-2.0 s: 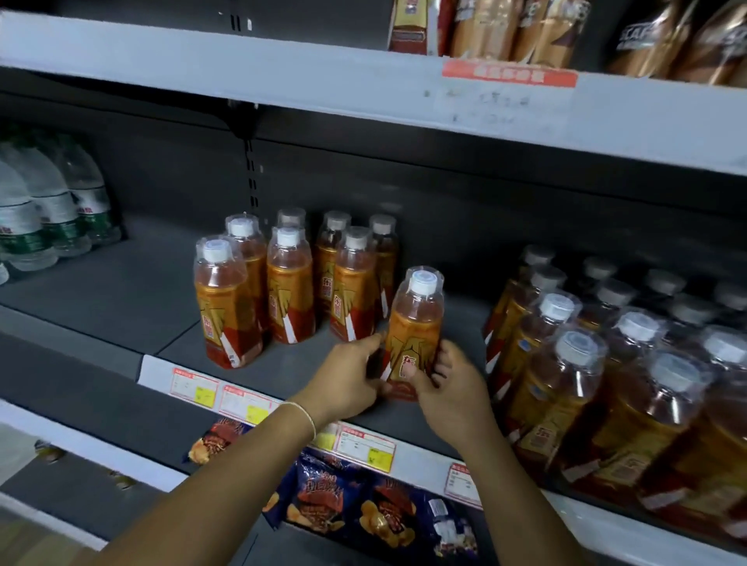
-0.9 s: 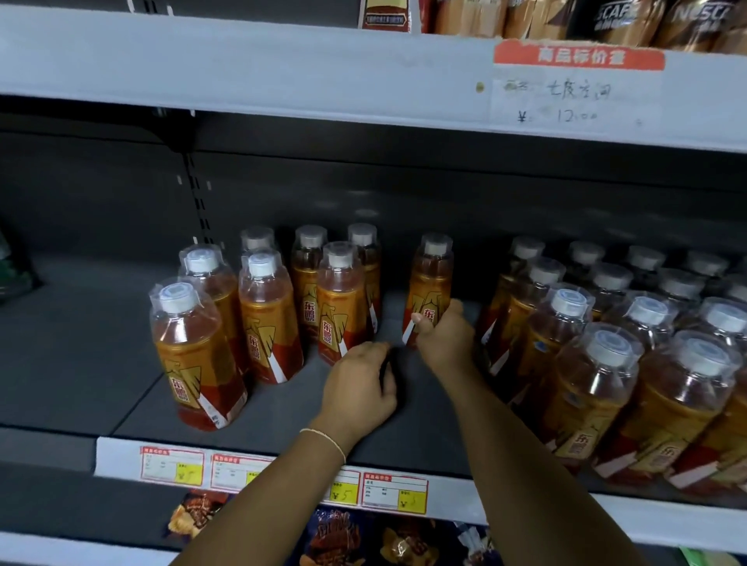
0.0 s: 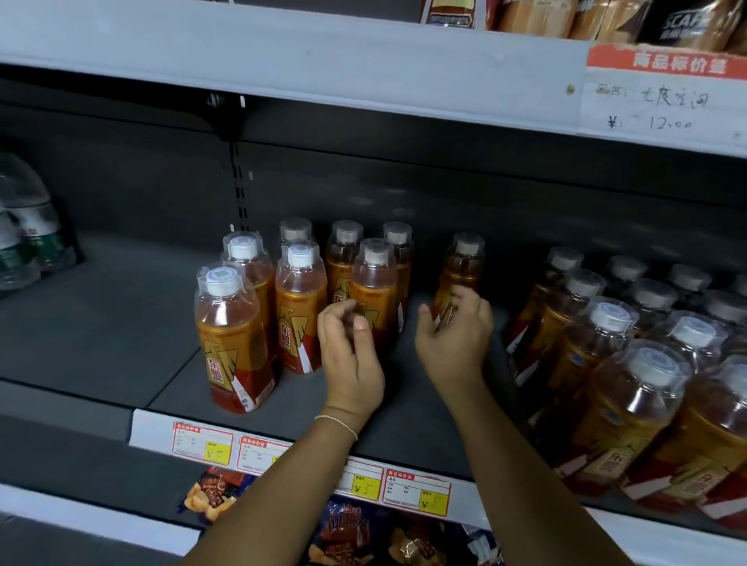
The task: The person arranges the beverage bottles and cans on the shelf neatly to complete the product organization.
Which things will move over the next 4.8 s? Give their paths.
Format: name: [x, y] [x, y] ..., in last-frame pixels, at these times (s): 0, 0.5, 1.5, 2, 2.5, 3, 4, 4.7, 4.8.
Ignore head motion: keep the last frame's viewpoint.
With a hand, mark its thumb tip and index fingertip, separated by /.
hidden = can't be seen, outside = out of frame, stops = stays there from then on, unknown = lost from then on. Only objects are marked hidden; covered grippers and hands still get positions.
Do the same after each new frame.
amber energy drink bottle: [373, 292] [377, 297] [459, 321] [463, 314] [463, 315] [466, 279] stops
amber energy drink bottle: [399, 268] [399, 268] [399, 268] [399, 268] [399, 268] [399, 268] [381, 310] [450, 351] [459, 353]
left hand: [359, 318]/[358, 302] [341, 315]/[344, 292] [424, 311]/[454, 330] [424, 322]/[439, 327] [427, 328]/[437, 322] [378, 319]/[376, 294] [352, 363]/[352, 324] [427, 405]/[428, 356] [435, 406]/[436, 357]
right hand: [421, 309]/[449, 290] [365, 345]/[378, 311] [441, 362]/[472, 329] [446, 353]/[471, 327] [444, 352]/[473, 329] [422, 348]/[422, 332] [367, 318]/[398, 291] [438, 374]/[461, 345] [447, 375]/[468, 349]

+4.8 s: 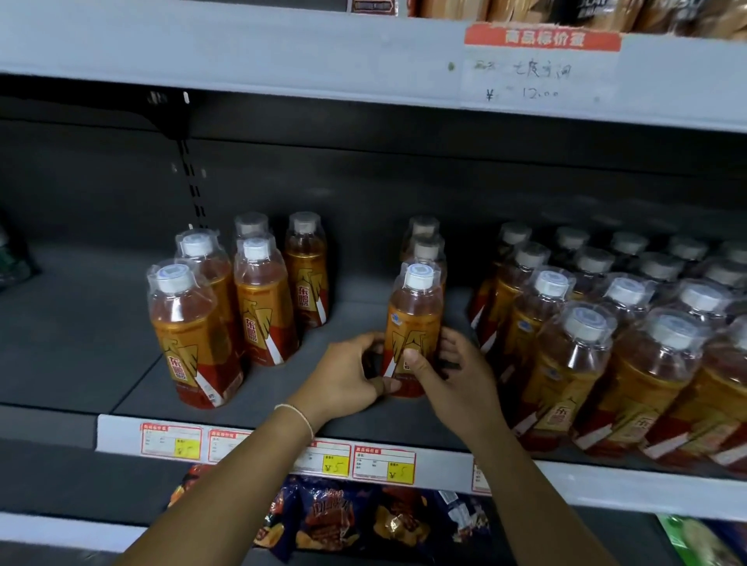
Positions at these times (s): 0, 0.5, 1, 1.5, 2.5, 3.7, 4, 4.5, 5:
amber energy drink bottle: [413, 329] [423, 323] [423, 323] [422, 312] stops
amber energy drink bottle: [193, 335] [193, 335] [193, 335] [193, 335] [222, 344] [416, 369] [424, 367] stops
left hand: [400, 383]/[399, 337] [406, 375]/[406, 334] [409, 377]/[403, 335] [393, 373]/[384, 336] [196, 400]/[209, 360] [406, 435]/[406, 397] [415, 430]/[418, 395] [415, 423]/[413, 375] [414, 424]/[405, 368]
right hand: [407, 352]/[428, 326] [418, 361]/[439, 329] [417, 361]/[440, 327] [426, 362]/[448, 338] [215, 390]/[250, 319] [410, 416]/[424, 369] [412, 408]/[432, 369] stops

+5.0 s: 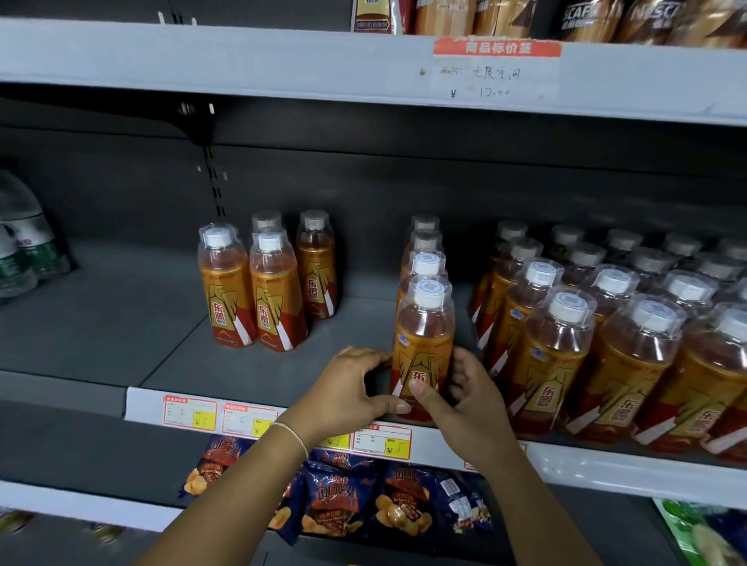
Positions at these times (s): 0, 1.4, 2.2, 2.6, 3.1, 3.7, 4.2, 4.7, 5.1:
amber energy drink bottle: [423, 228] [422, 230] [442, 230] [455, 232] [454, 232] [455, 231] [446, 248] stops
amber energy drink bottle: [423, 246] [422, 248] [445, 248] [460, 249] [462, 250] [463, 250] [463, 249] [452, 271] [452, 271]
amber energy drink bottle: [423, 272] [425, 275] [451, 275] [464, 277] stops
amber energy drink bottle: [423, 348] [419, 350] [445, 351] [461, 353] [463, 354] stops
left hand: [410, 403]/[404, 353] [399, 271]/[418, 286] [417, 267]/[455, 281] [434, 272]/[465, 287] [436, 273]/[463, 285] [429, 285]/[469, 301] [427, 293]/[464, 306] [438, 310]/[444, 312] [439, 311]/[443, 309]
right hand: [408, 385]/[427, 351] [406, 396]/[434, 379] [429, 398]/[458, 380] [446, 395]/[474, 377] [449, 398]/[477, 378] [448, 399]/[474, 382] [448, 407]/[476, 400] [453, 400]/[475, 391] [453, 399]/[474, 389]

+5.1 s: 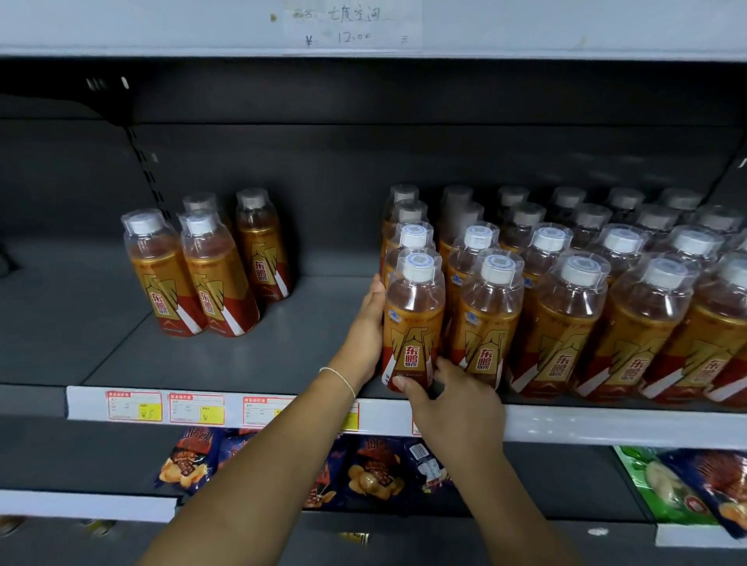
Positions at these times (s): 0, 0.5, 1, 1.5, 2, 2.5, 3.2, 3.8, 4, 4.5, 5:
amber energy drink bottle: [410, 246] [402, 277] stops
amber energy drink bottle: [217, 275] [217, 275] [208, 273] [237, 285] [317, 272] [313, 237] [302, 230] [274, 200] stops
amber energy drink bottle: [263, 245] [263, 245] [263, 245] [263, 245] [263, 245] [263, 245] [263, 245] [257, 246] [262, 266] [307, 269] [309, 259]
left hand: [385, 283]/[395, 281] [332, 281]/[340, 270] [167, 277]/[175, 265] [208, 302]/[226, 298] [268, 271]/[300, 293] [260, 273]/[287, 279] [260, 278]/[266, 266] [221, 287]/[222, 269] [247, 309]/[241, 277] [305, 311]/[310, 287] [309, 303]/[308, 275]
right hand: [398, 369]/[423, 358] [356, 352]/[358, 358] [210, 313]/[243, 278] [245, 322]/[257, 287] [301, 309]/[346, 276] [308, 273]/[342, 255] [313, 267]/[350, 257] [255, 270]/[277, 247] [263, 292]/[286, 255] [309, 293]/[332, 278] [316, 291]/[328, 272]

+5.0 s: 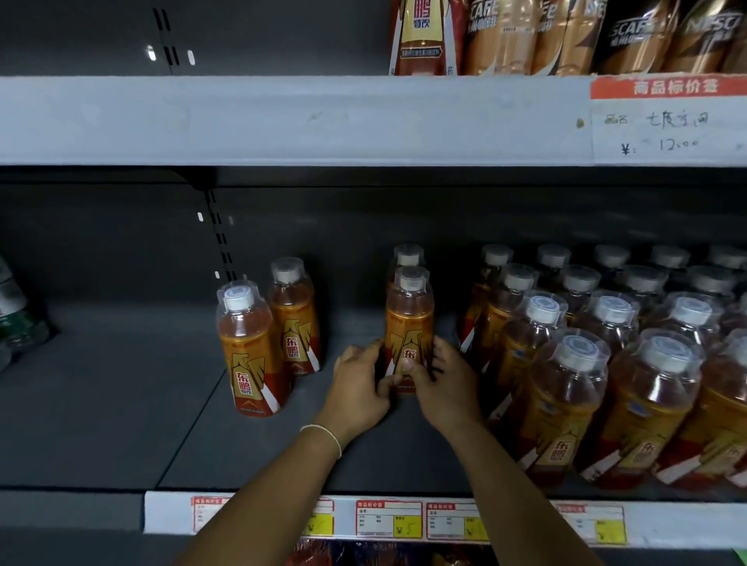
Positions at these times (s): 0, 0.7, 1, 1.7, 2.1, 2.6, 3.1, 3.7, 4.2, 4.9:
amber energy drink bottle: [409, 329] [409, 328] [403, 296] stops
amber energy drink bottle: [251, 349] [251, 349] [251, 349] [249, 353] [292, 381] [392, 376] [416, 366] [416, 361] [414, 362] [406, 352]
left hand: [396, 373]/[391, 340] [397, 369]/[383, 331] [369, 370]/[367, 338] [205, 388]/[211, 360] [293, 436]/[290, 393] [385, 429]/[388, 390] [404, 416]/[397, 371] [403, 411]/[388, 358] [401, 409]/[385, 357] [230, 378]/[233, 345]
right hand: [405, 360]/[415, 338] [408, 360]/[416, 337] [427, 361]/[429, 338] [249, 391]/[279, 344] [305, 422]/[313, 368] [387, 416]/[413, 361] [406, 409]/[431, 364] [409, 403]/[431, 363] [407, 405]/[432, 361] [286, 353]/[318, 313]

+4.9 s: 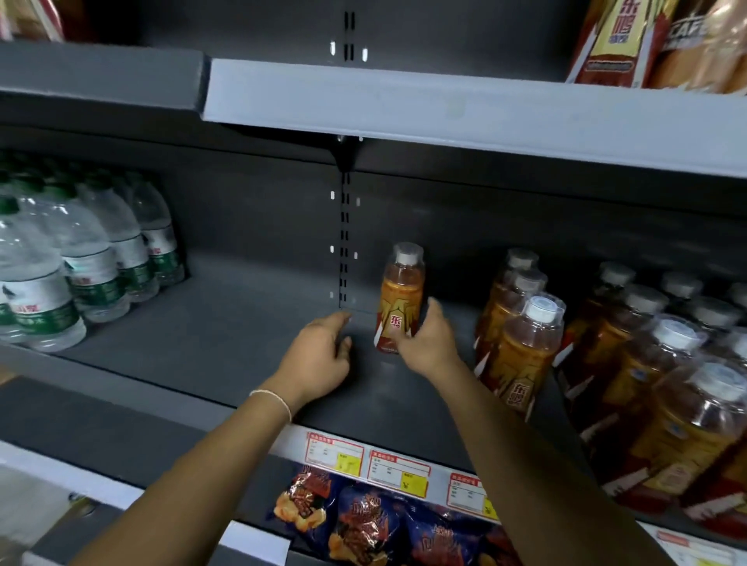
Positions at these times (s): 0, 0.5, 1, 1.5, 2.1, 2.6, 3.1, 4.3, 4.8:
amber energy drink bottle: [508, 280] [508, 280] [508, 280] [508, 280] [508, 280] [508, 280] [519, 264] [543, 266] [549, 267]
amber energy drink bottle: [507, 313] [507, 313] [507, 313] [507, 313] [507, 313] [507, 313] [525, 286] [553, 289] [560, 291]
amber energy drink bottle: [522, 356] [522, 356] [522, 356] [522, 356] [522, 356] [522, 356] [549, 323] [583, 328] [594, 329]
amber energy drink bottle: [399, 299] [404, 322] [450, 381] [523, 404] [532, 398] [532, 402] [525, 401] [555, 406] [564, 407]
left hand: [343, 340]/[347, 313] [377, 368]/[366, 318] [433, 439]/[440, 407] [501, 459]/[495, 406] [511, 451]/[498, 398] [469, 347]/[462, 321] [484, 304]/[531, 330] [506, 306]/[560, 327] [513, 308]/[568, 332]
right hand: [390, 329]/[420, 299] [394, 353]/[410, 321] [434, 428]/[467, 375] [512, 456]/[539, 416] [520, 449]/[545, 414] [524, 450]/[549, 418] [503, 455]/[537, 426] [530, 452]/[560, 458] [538, 457]/[574, 468]

